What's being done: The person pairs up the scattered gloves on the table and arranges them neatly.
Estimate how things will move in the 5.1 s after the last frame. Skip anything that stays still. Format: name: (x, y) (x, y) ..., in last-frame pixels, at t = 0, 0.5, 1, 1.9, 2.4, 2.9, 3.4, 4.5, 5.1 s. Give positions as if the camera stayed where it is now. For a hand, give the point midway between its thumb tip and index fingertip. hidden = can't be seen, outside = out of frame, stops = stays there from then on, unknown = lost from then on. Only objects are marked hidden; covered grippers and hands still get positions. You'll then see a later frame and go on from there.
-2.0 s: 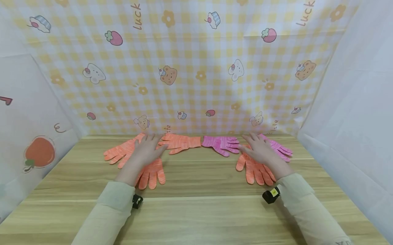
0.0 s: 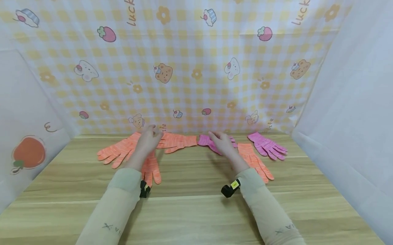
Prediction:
left hand: (155, 127) (154, 129) (155, 129) (158, 130) (160, 132) (160, 134) (161, 134) (160, 132) (162, 136)
right hand: (207, 132) (203, 132) (155, 151) stops

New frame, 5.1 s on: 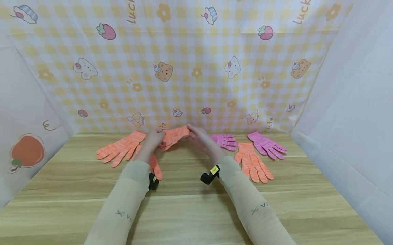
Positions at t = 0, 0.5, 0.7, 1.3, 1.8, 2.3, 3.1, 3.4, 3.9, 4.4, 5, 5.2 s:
orange knit glove: (173, 136) (174, 133) (174, 132) (172, 130) (173, 133) (174, 134) (174, 133) (176, 133) (177, 136) (181, 146) (181, 155) (183, 158)
left hand: (161, 135) (164, 134) (164, 135) (155, 132) (156, 132) (157, 132) (160, 131) (162, 131) (163, 134) (168, 141) (167, 149) (169, 152)

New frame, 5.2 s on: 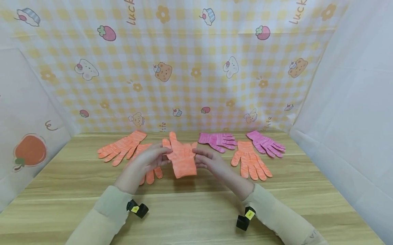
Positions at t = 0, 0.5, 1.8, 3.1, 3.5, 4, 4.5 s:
orange knit glove: (182, 157) (184, 166) (182, 173) stops
left hand: (168, 150) (171, 156) (166, 160) (165, 160) (165, 159) (163, 156) (161, 155)
right hand: (192, 154) (193, 163) (190, 173) (191, 176) (191, 176) (192, 174) (192, 170)

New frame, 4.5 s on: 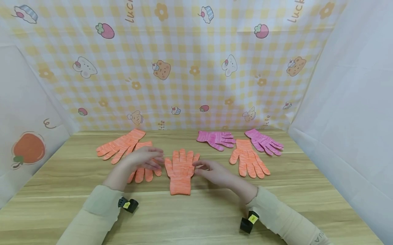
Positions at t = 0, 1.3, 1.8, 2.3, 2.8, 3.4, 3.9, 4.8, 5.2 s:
left hand: (159, 153) (147, 144) (140, 141) (136, 141) (132, 142) (130, 144) (130, 146) (133, 148) (133, 148)
right hand: (191, 168) (182, 150) (176, 141) (171, 138) (166, 139) (160, 143) (155, 147) (153, 152) (152, 153)

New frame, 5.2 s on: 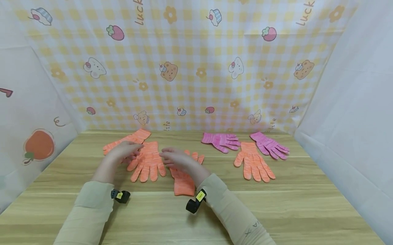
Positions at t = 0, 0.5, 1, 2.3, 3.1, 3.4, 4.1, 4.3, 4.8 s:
orange knit glove: (149, 158) (149, 158) (149, 157) (148, 159) (149, 155) (150, 154) (155, 151) (156, 150) (159, 148)
left hand: (139, 148) (138, 150) (140, 150) (139, 152) (143, 146) (144, 146) (147, 142) (148, 142) (150, 140)
right hand: (157, 152) (157, 153) (156, 153) (155, 154) (156, 153) (157, 152) (161, 149) (162, 148) (165, 146)

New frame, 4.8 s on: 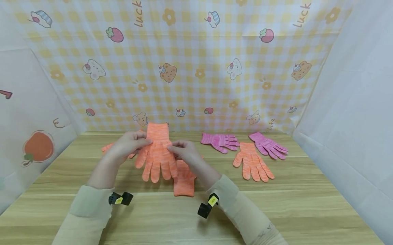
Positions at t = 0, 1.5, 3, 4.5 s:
orange knit glove: (158, 148) (166, 144) (182, 156) (182, 152)
left hand: (149, 141) (160, 138) (170, 153) (167, 149)
right hand: (164, 147) (180, 152) (178, 158) (186, 154)

